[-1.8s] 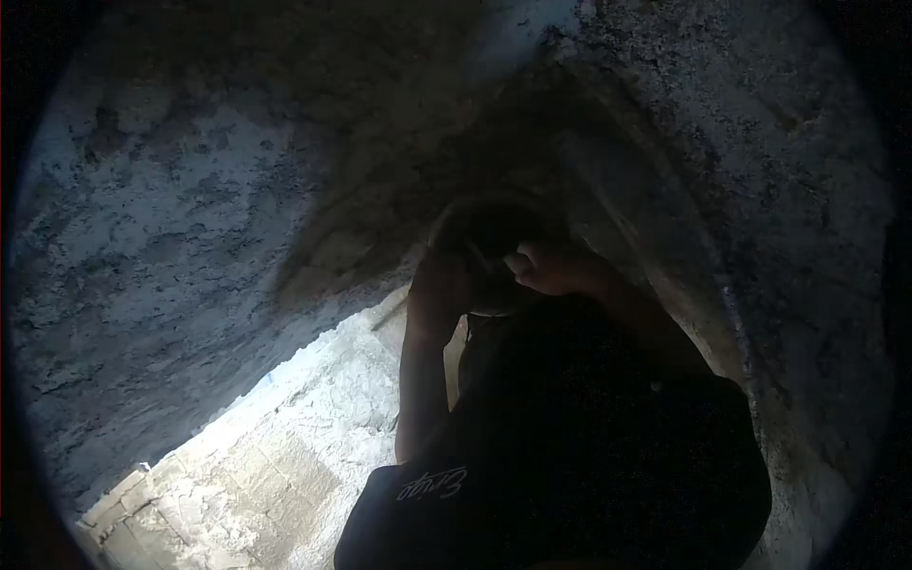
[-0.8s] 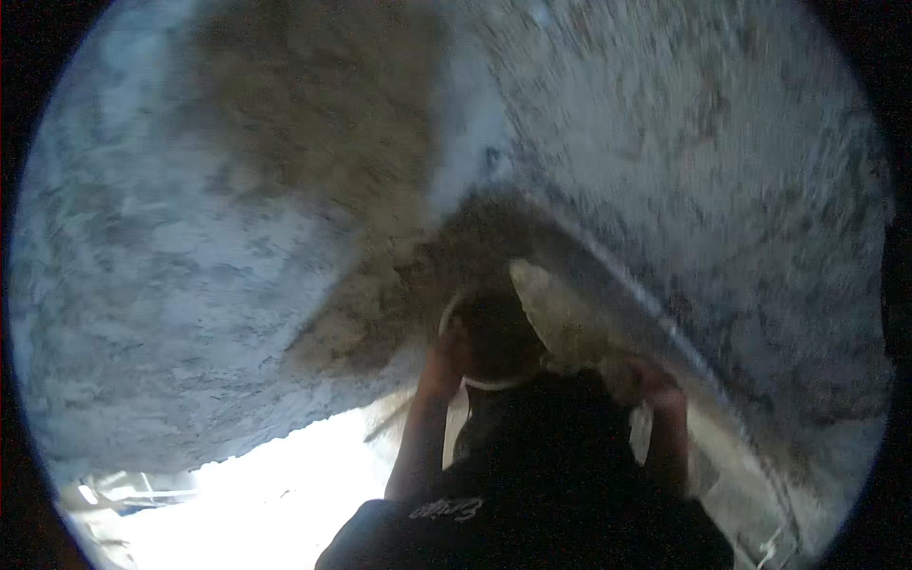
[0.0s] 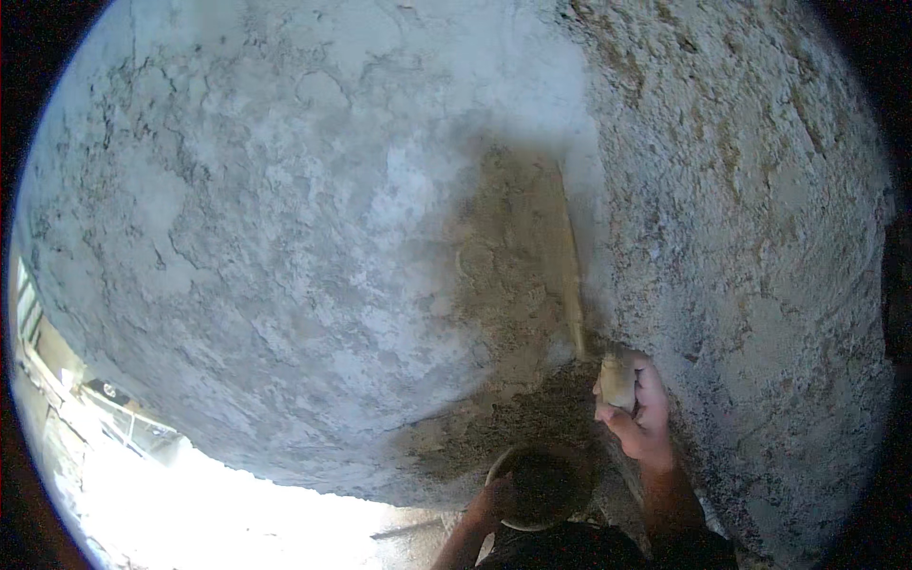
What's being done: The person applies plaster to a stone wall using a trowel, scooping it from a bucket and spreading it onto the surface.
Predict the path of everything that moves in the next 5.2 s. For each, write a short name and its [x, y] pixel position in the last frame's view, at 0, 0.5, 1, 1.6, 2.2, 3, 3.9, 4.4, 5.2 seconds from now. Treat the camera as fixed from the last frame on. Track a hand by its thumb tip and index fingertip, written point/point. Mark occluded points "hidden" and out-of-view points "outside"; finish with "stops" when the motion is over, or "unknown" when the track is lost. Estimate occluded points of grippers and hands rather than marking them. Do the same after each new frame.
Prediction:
pointed trowel with wooden handle: [580, 299] [500, 248] [517, 254] [509, 267] [522, 276] [502, 285] [526, 288] [488, 303] [506, 324]
small plaster bucket: [539, 486] [537, 484] [541, 483] [539, 480] [543, 486] [541, 491] [544, 494] [545, 497] [551, 500]
left hand: [515, 489]/[511, 479] [507, 490]/[511, 488] [509, 482]/[516, 487] [507, 477]/[517, 482] [516, 487]/[521, 489] [512, 493]/[516, 496] [517, 496]/[521, 507] stops
right hand: [610, 410]/[609, 363] [557, 360]/[559, 308] [573, 355]/[579, 313] [559, 378]/[564, 333] [571, 386]/[572, 339] [550, 398]/[555, 345] [577, 404]/[581, 353] [542, 407]/[543, 357] [556, 410]/[554, 362]

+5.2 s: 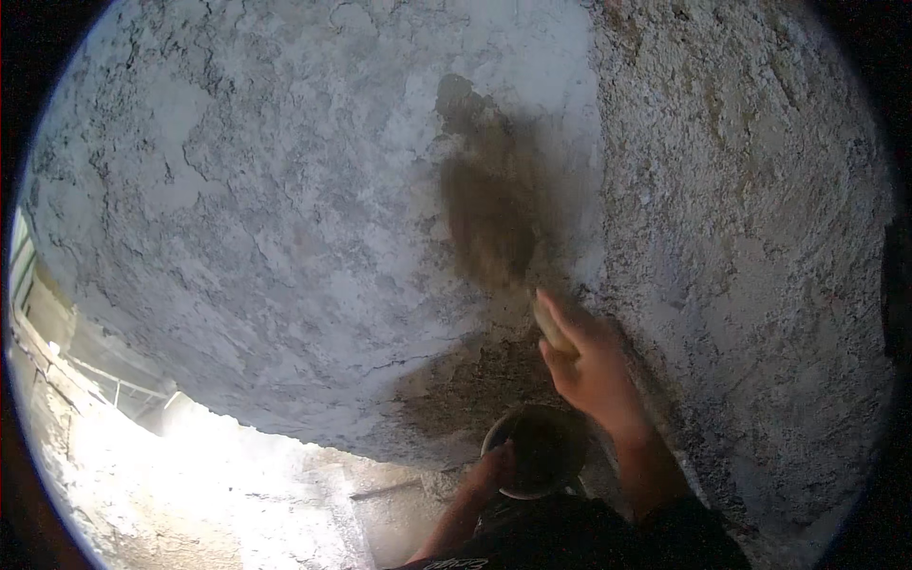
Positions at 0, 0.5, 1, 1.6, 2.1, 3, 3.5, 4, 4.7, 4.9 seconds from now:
pointed trowel with wooden handle: [504, 249] [480, 227] [497, 220] [536, 197] [535, 212] [515, 213] [487, 199] [528, 273] [576, 471] [540, 471]
small plaster bucket: [536, 452] [530, 454] [527, 454] [534, 458] [527, 454] [529, 468] [530, 468] [509, 461] [504, 447] [504, 448]
left hand: [507, 446]/[512, 457] [501, 450]/[510, 457] [496, 452]/[505, 448] [504, 449]/[512, 461] [492, 451]/[501, 457] [509, 460]/[515, 463] [515, 477]/[516, 470] [501, 441]/[508, 458] stops
right hand: [550, 338]/[549, 288] [517, 323]/[524, 268] [534, 321]/[533, 262] [566, 308]/[576, 250] [557, 321]/[573, 268] [541, 327]/[553, 267] [522, 300]/[524, 244] [562, 375]/[570, 324] [587, 480]/[592, 465] [587, 478]/[586, 473]

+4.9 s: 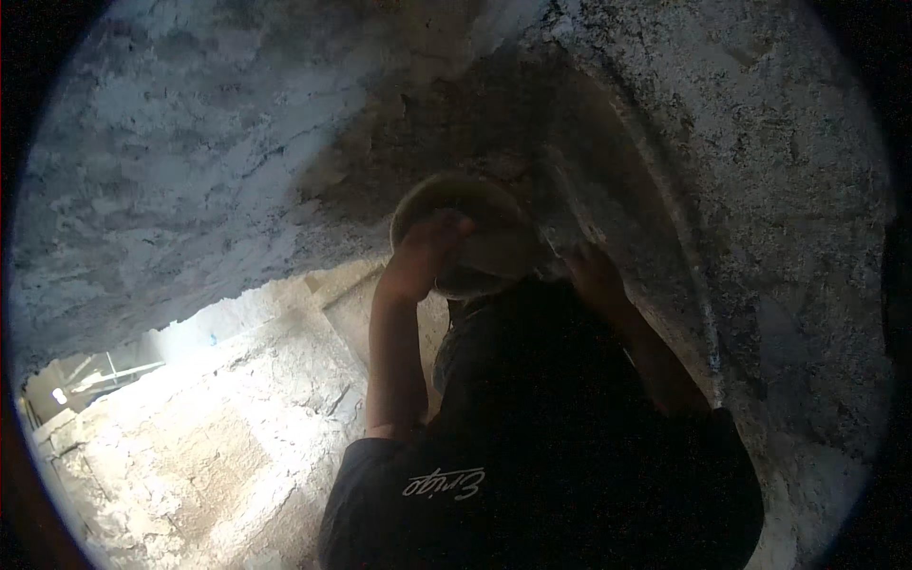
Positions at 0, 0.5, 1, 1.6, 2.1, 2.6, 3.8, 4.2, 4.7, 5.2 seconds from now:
pointed trowel with wooden handle: [513, 254] [542, 260] [587, 270] [592, 269] [557, 235] [514, 253] [589, 245] [508, 237] [552, 246] [588, 233]
small plaster bucket: [462, 235] [460, 246] [428, 245] [366, 284] [431, 256] [439, 252] [450, 241] [461, 244] [484, 233] [466, 239]
left hand: [458, 222]/[465, 224] [419, 240]/[430, 235] [375, 240]/[387, 231] [307, 278]/[320, 270] [373, 253]/[392, 260] [428, 252]/[432, 256] [422, 233]/[422, 244] [432, 239]/[434, 248] [427, 236]/[432, 238] [425, 246]/[434, 256]
right hand: [572, 264]/[570, 257] [582, 282]/[579, 275] [614, 304]/[624, 286] [611, 291]/[616, 273] [599, 286]/[596, 261] [562, 292]/[562, 269] [624, 286]/[625, 276] [552, 272]/[556, 255] [589, 275]/[584, 268] [616, 282]/[619, 263]

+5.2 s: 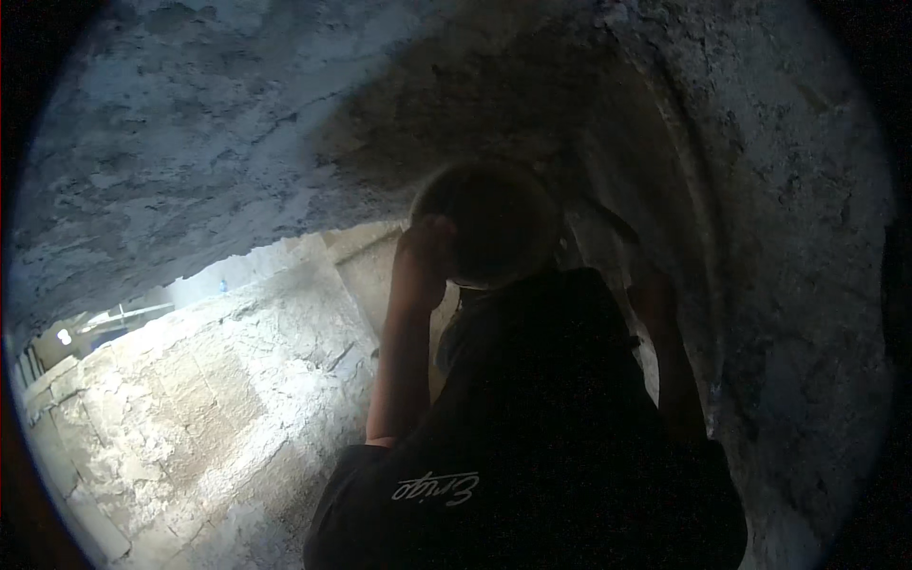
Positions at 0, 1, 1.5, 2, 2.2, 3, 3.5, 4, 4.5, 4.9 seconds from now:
pointed trowel with wooden handle: [613, 231] [599, 261] [579, 229] [527, 230] [549, 241] [542, 205] [583, 250] [600, 206] [557, 223] [563, 243]
small plaster bucket: [486, 224] [496, 225] [490, 228] [486, 224] [488, 223] [473, 226] [465, 233] [485, 236] [474, 245] [500, 235]
left hand: [441, 225]/[449, 237] [442, 222]/[452, 227] [449, 226]/[454, 232] [430, 228]/[440, 236] [425, 225]/[435, 230] [434, 218]/[433, 232] [443, 231]/[444, 246] [484, 207]/[492, 223] [480, 216]/[489, 228] [488, 210]/[480, 230]
right hand: [634, 286]/[639, 267] [621, 303]/[613, 289] [605, 273]/[614, 244] [559, 262]/[563, 247] [576, 263]/[578, 246] [581, 259]/[579, 238] [622, 283]/[616, 276] [673, 250]/[663, 205] [621, 230]/[604, 203] [630, 249]/[633, 235]

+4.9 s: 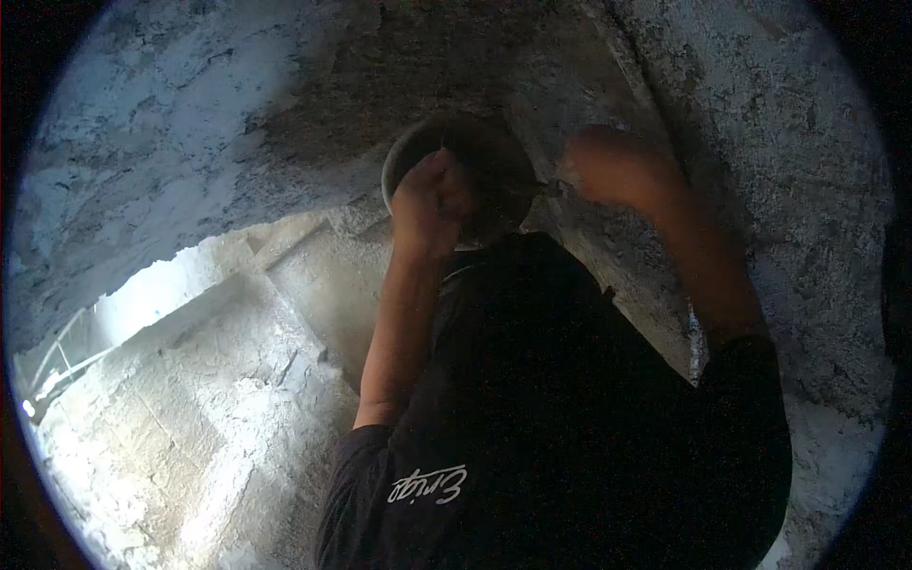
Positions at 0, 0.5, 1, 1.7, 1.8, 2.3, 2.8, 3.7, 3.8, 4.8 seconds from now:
pointed trowel with wooden handle: [522, 188] [530, 207] [525, 201] [529, 216] [526, 217] [537, 185] [591, 56] outside hidden hidden
small plaster bucket: [459, 180] [456, 184] [474, 186] [465, 190] [460, 188] [418, 196] [425, 182] [422, 183] [423, 183] [424, 173]
left hand: [441, 155]/[436, 176] [477, 171]/[473, 183] [485, 178]/[483, 188] [494, 187]/[492, 196] [481, 179]/[480, 190] [373, 183]/[394, 188] [400, 164]/[410, 180] [411, 172]/[418, 174] [415, 175]/[419, 179] [410, 154]/[423, 168]
right hand: [594, 185]/[594, 171] [595, 194]/[577, 175] [573, 190]/[589, 185] [550, 213]/[548, 208] [550, 216]/[545, 211] [594, 223]/[587, 209] [653, 190]/[612, 188] [619, 81]/outside outside unknown

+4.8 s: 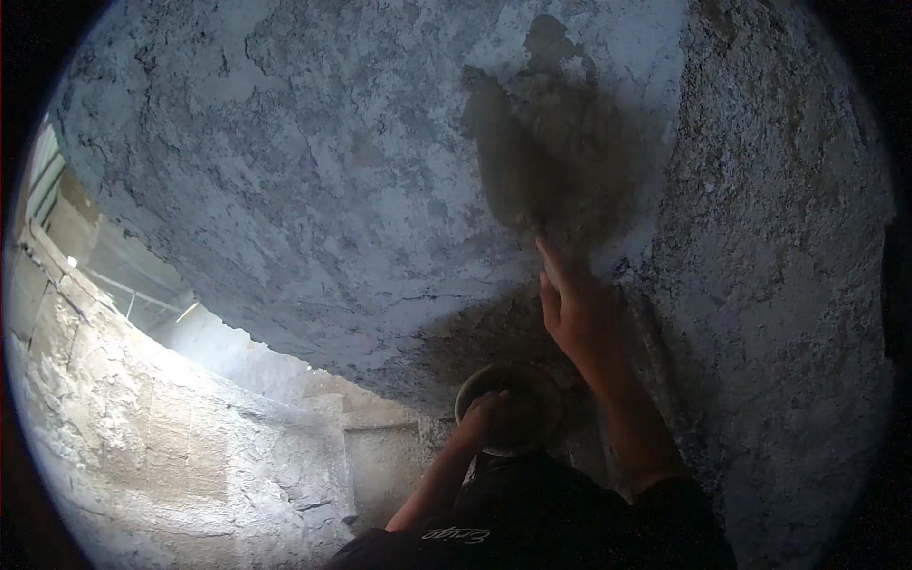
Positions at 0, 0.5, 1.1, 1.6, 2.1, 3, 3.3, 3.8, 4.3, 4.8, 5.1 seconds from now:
pointed trowel with wooden handle: [516, 178] [514, 157] [523, 162] [511, 168] [532, 165] [537, 168] [477, 266] [448, 245] [467, 233] [484, 228] [523, 169]
small plaster bucket: [507, 409] [508, 414] [516, 413] [513, 414] [507, 420] [522, 421] stops
left hand: [503, 395]/[508, 405] [504, 396]/[507, 409] [518, 400]/[513, 413] [515, 400]/[511, 413] [514, 407]/[512, 419] [531, 414]/[538, 423] [533, 416]/[540, 424] [532, 415]/[538, 425] [532, 413]/[540, 420] [531, 415]/[538, 421] [525, 408]/[530, 416]
right hand: [548, 280]/[548, 243] [546, 264]/[547, 220] [553, 268]/[555, 227] [554, 277]/[555, 229] [570, 272]/[570, 225] [562, 282]/[564, 234] [517, 344]/[513, 303] [503, 330]/[490, 280] [522, 326]/[509, 273] [527, 320]/[521, 272] [544, 282]/[547, 233]

